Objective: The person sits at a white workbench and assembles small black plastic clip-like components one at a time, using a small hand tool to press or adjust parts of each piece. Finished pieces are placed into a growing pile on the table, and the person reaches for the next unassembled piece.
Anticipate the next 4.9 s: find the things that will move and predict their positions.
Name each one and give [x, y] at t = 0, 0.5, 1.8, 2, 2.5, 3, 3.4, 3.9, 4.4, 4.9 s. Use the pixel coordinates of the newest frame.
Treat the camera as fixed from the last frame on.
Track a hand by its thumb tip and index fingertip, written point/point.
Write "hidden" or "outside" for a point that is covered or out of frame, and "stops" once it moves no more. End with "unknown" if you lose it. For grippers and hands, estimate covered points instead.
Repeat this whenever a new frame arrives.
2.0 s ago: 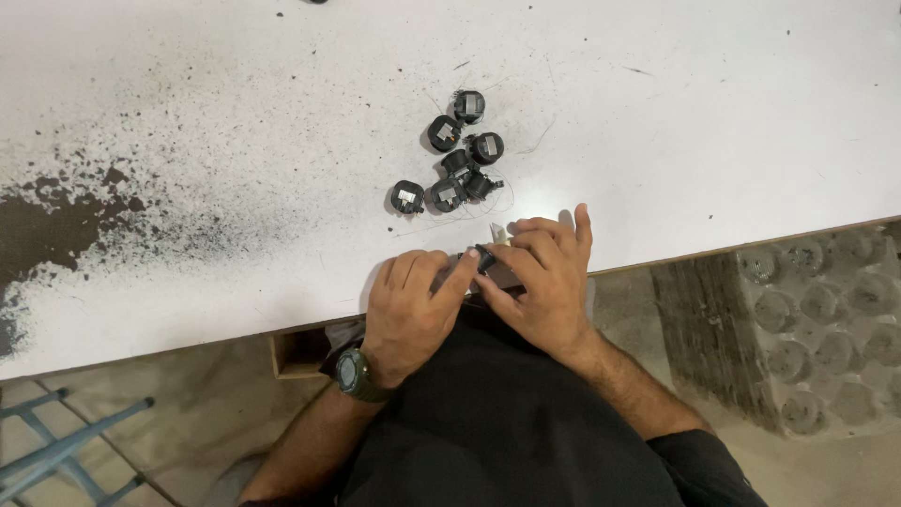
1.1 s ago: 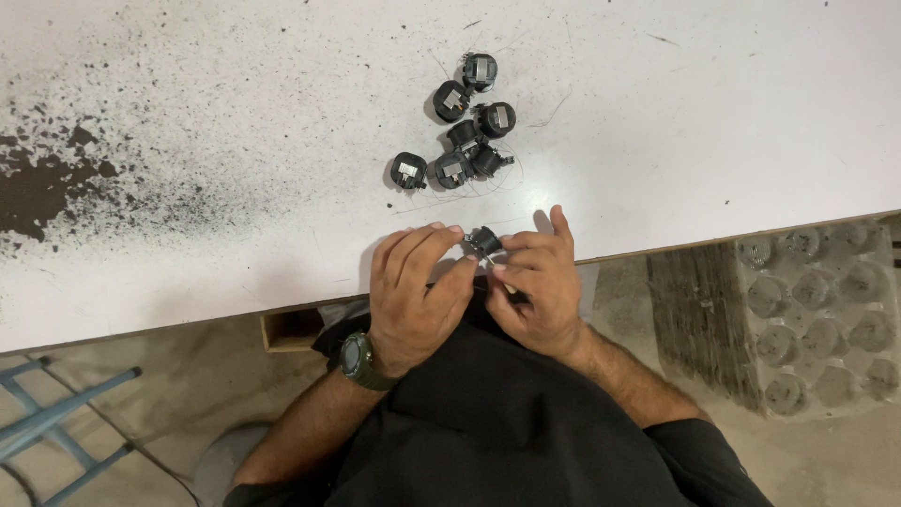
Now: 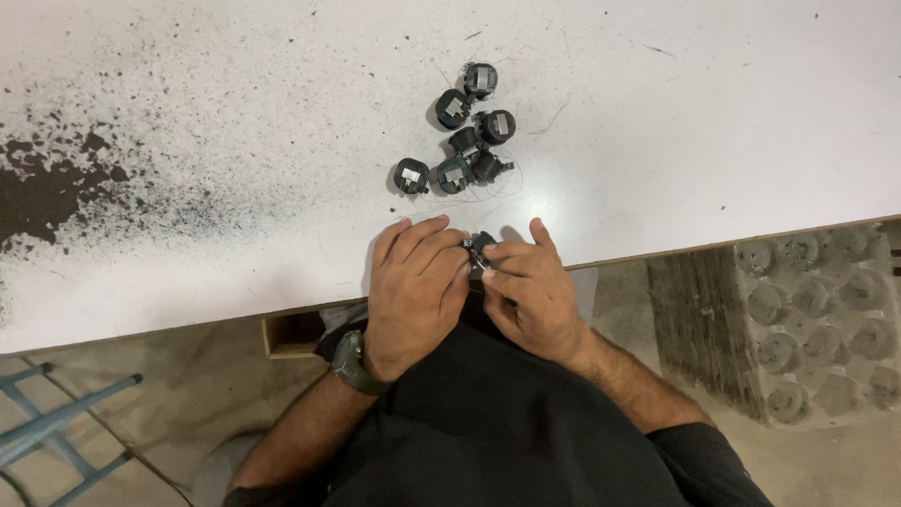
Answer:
small craft knife: [489, 273] [516, 221] [510, 232] [520, 241] [516, 296] [548, 265] [562, 226] [511, 221] [517, 229] [518, 282]
black plastic spool component: [480, 248] [484, 247] [485, 254] [483, 256] [491, 256] [520, 219] [600, 141] stops
black plastic spool component: [411, 176] [411, 176] [411, 176] [411, 176] [411, 176] [411, 176] [420, 183] [475, 245] [485, 244] [488, 242]
left hand: [463, 265]/[465, 252] [471, 260]/[460, 231] [456, 264]/[455, 238] [462, 257]/[464, 245] [468, 264]/[466, 262] [422, 223]/[416, 219] [438, 190]/[404, 181] [479, 264]/[466, 253] [464, 268]/[459, 260] [472, 264]/[467, 252]
right hand: [486, 278]/[489, 279] [499, 270]/[506, 235] [486, 273]/[496, 242] [493, 275]/[505, 251] [496, 286]/[502, 277] [523, 245]/[532, 236] [555, 230]/[564, 218] [499, 270]/[497, 228] [486, 264]/[508, 238] [501, 276]/[509, 266]

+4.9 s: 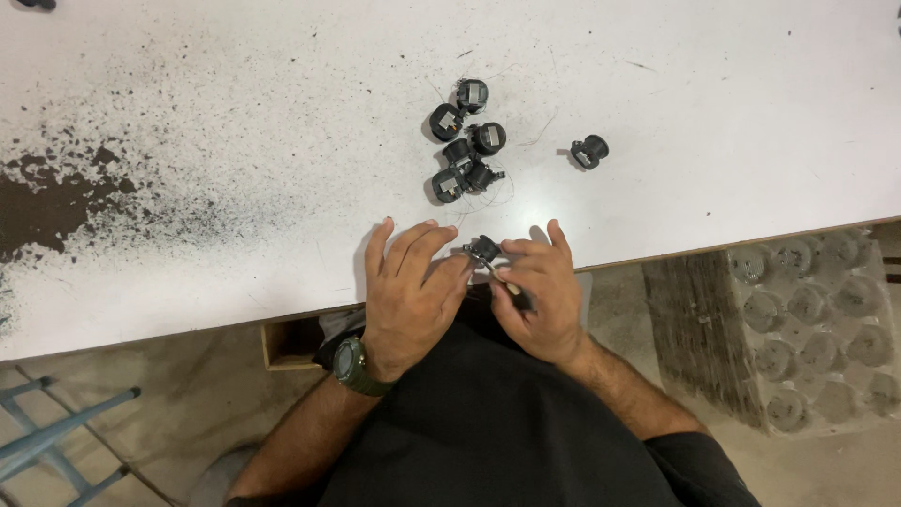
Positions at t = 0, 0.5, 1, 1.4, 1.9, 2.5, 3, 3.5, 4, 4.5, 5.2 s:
small craft knife: [512, 289] [509, 292] [504, 304] [498, 290] [511, 225] [508, 235] [517, 239] [513, 294] [552, 237] [552, 230] [514, 225]
black plastic spool component: [483, 249] [484, 251] [481, 249] [482, 249] [485, 248] [491, 252] [488, 250] [492, 255] [538, 214] [577, 186] [577, 186]
black plastic spool component: [449, 184] [449, 184] [449, 184] [449, 184] [449, 184] [449, 184] [449, 184] [449, 184] [449, 184] [453, 231] [486, 245]
left hand: [467, 272]/[463, 259] [475, 277]/[474, 274] [466, 269]/[464, 259] [462, 268]/[464, 260] [462, 255]/[455, 242] [472, 266]/[471, 258] [461, 258]/[456, 252] [475, 267]/[467, 264] [411, 226]/[419, 197] [438, 246]/[451, 208] [495, 267]/[474, 234]
right hand: [497, 284]/[504, 273] [493, 283]/[500, 276] [489, 291]/[494, 288] [491, 277]/[491, 276] [487, 271]/[497, 236] [482, 270]/[496, 246] [494, 274]/[506, 248] [500, 283]/[506, 276] [547, 239]/[556, 231] [551, 245]/[548, 237] [500, 273]/[498, 235]

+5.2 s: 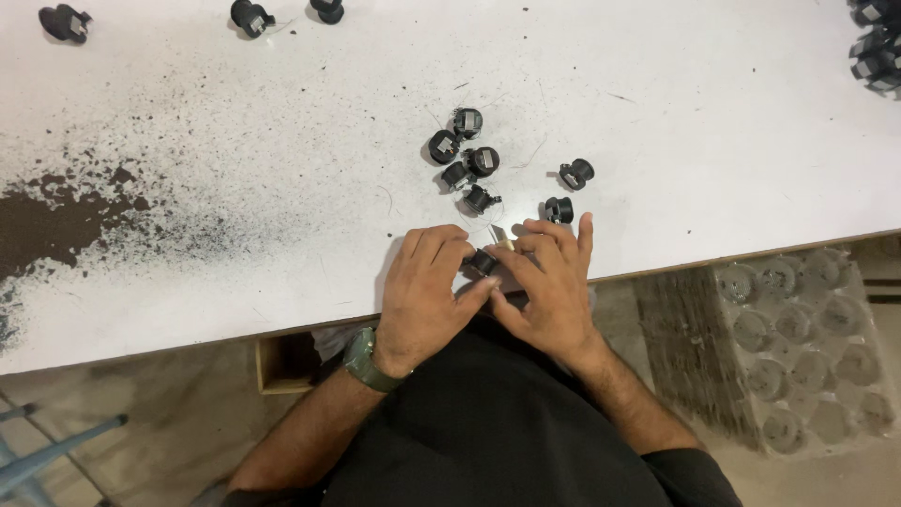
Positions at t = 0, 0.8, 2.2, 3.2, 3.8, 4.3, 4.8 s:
small craft knife: [508, 244] [546, 239] [504, 308] [498, 304] [514, 241] [506, 250] [507, 246]
left hand: [490, 283]/[470, 251] [474, 286]/[465, 268] [468, 290]/[468, 285] [468, 282]/[470, 271] [478, 269]/[472, 247] [469, 282]/[468, 271] [461, 277]/[457, 265]
right hand: [495, 290]/[493, 253] [505, 286]/[531, 244] [492, 301]/[496, 293] [489, 293]/[492, 291] [490, 283]/[500, 248] [483, 284]/[495, 257] [491, 289]/[501, 257]

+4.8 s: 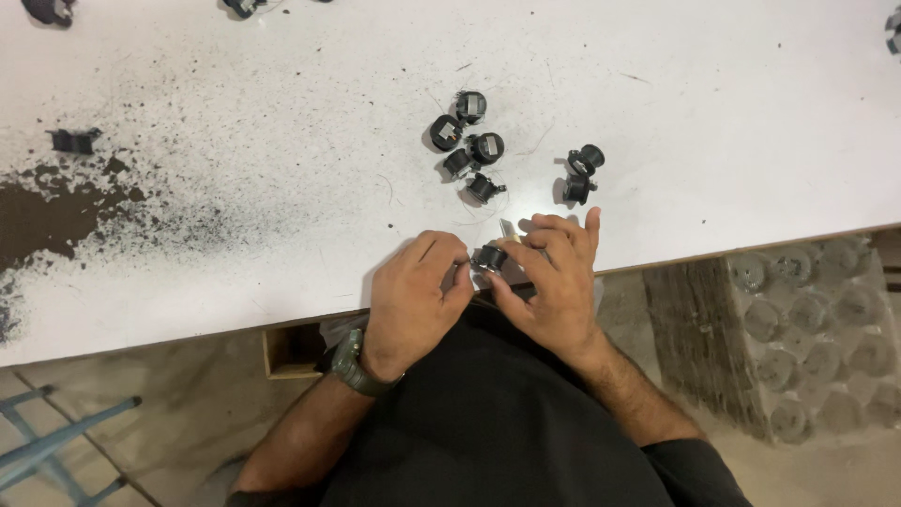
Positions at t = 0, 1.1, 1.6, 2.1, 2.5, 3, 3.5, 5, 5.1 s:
small craft knife: [511, 235] [577, 222] [563, 228] [522, 239] [508, 248] [506, 303] [507, 307] [506, 238] [501, 239]
black plastic spool component: [490, 258] [554, 215] [564, 208] stops
black plastic spool component: [483, 187] [482, 186] [488, 230] [479, 265] [482, 266] [482, 265] [481, 265] [475, 258] [475, 256]
left hand: [464, 268]/[460, 256] [479, 206]/[446, 191] [470, 246]/[491, 206] [447, 250]/[462, 231] [476, 282]/[463, 274] [467, 285]/[463, 271] [465, 289]/[464, 284] [455, 259]/[447, 250] [454, 245]/[446, 232]
right hand: [495, 279]/[505, 247] [573, 234]/[575, 227] [565, 247]/[553, 237] [504, 279]/[503, 249] [474, 282]/[491, 253] [495, 297]/[503, 291] [492, 296]/[496, 289] [478, 282]/[495, 247] [480, 275]/[493, 249]

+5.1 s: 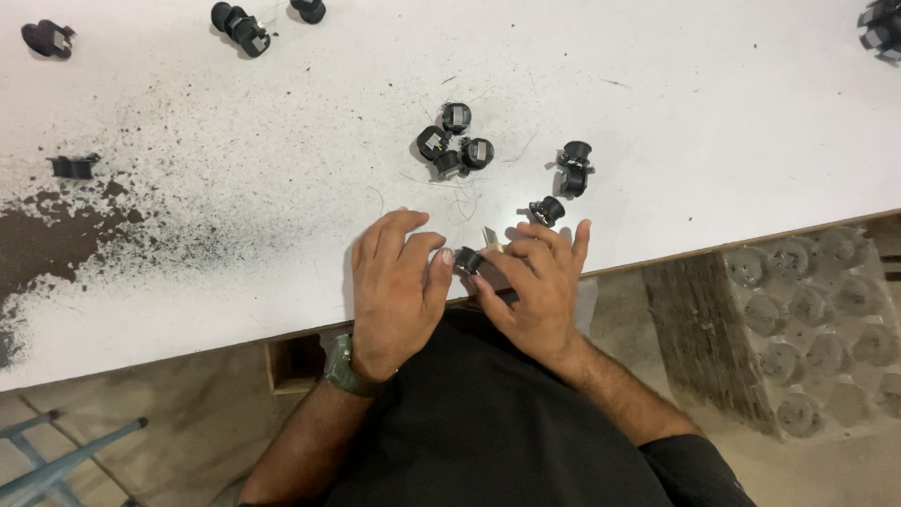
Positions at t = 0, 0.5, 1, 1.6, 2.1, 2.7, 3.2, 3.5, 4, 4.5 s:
small craft knife: [494, 245] [492, 253] [493, 251] [496, 254] [495, 286] [494, 310] [554, 237] [523, 233] [478, 233] [496, 249]
black plastic spool component: [467, 262] [466, 270] [473, 268] [475, 271] [470, 270] [464, 272] [556, 123] stops
black plastic spool component: [448, 165] [448, 165] [448, 165] [448, 165] [448, 165] [448, 165] [448, 165] [439, 192] [438, 262] [468, 262]
left hand: [447, 252]/[440, 240] [438, 260]/[441, 258] [452, 283]/[449, 272] [447, 283]/[442, 272] [449, 286]/[444, 278] [449, 287]/[443, 285] [426, 215]/[419, 169] [423, 210]/[432, 179] [433, 281]/[425, 254] [457, 278]/[453, 275]
right hand: [475, 281]/[487, 255] [477, 287]/[486, 264] [471, 285]/[487, 261] [476, 287]/[489, 263] [486, 302]/[493, 294] [476, 300]/[478, 291] [544, 245]/[551, 238] [527, 259]/[515, 250] [460, 285]/[466, 246] [473, 282]/[489, 260]

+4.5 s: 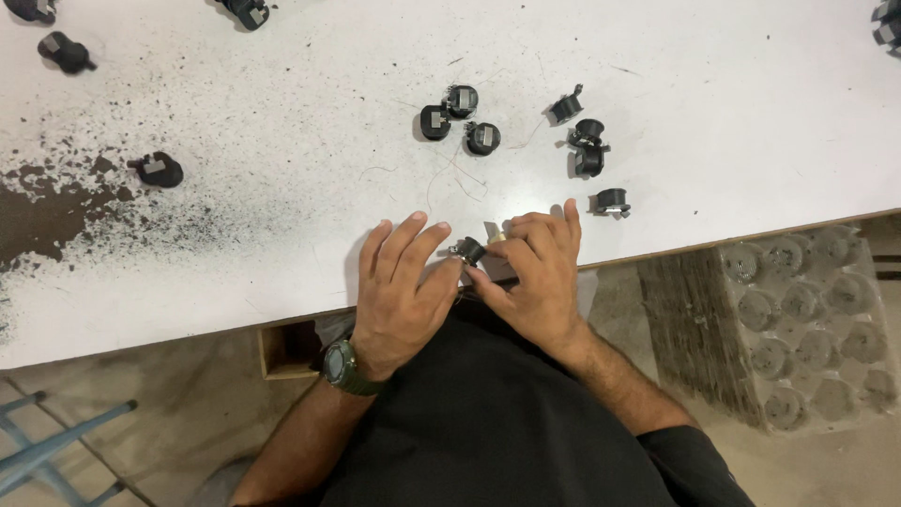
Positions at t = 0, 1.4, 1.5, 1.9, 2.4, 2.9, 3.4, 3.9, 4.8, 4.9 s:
small craft knife: [497, 238] [490, 300] [491, 299] [485, 291] [495, 249] [481, 230] [480, 232] [482, 233] [502, 301] [494, 300]
left hand: [457, 267]/[453, 263] [450, 270]/[447, 262] [449, 272]/[448, 260] [444, 273]/[448, 261] [398, 283]/[396, 246] [432, 255]/[432, 244] [441, 274]/[442, 267] [435, 274]/[434, 269] [449, 276]/[440, 273] [452, 278]/[443, 275]
right hand: [473, 271]/[490, 249] [475, 288]/[478, 286] [474, 283]/[477, 281] [474, 285]/[469, 277] [495, 269]/[483, 260] [462, 274]/[469, 242] [460, 273]/[471, 243] [462, 274]/[474, 245] [481, 290]/[489, 281] [478, 291]/[485, 281]

